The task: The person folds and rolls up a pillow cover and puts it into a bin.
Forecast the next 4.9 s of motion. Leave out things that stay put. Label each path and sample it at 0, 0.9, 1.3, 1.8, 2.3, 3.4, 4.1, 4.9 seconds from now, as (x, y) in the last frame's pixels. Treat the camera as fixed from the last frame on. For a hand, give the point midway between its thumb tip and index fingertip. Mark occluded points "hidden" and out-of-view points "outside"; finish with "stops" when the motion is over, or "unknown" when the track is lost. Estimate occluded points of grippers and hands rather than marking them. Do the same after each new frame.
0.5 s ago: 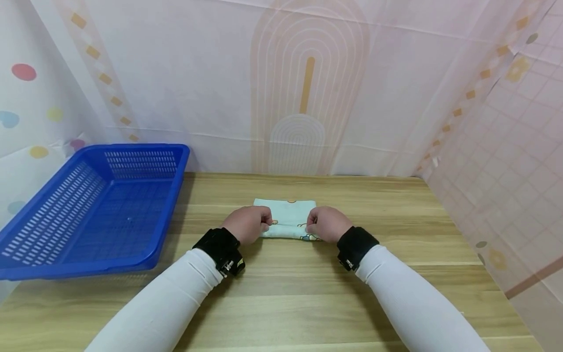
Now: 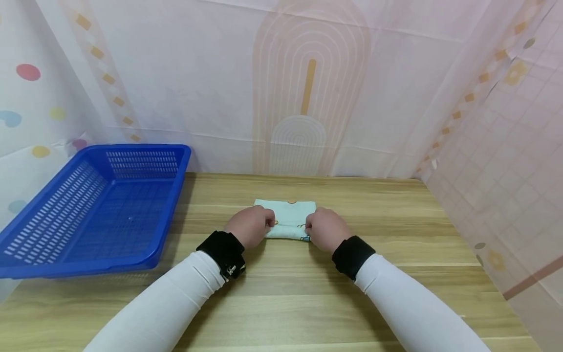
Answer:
right hand: (294, 231) (296, 233) (295, 235) (293, 234) (290, 232) (292, 230) (291, 243) (290, 235)

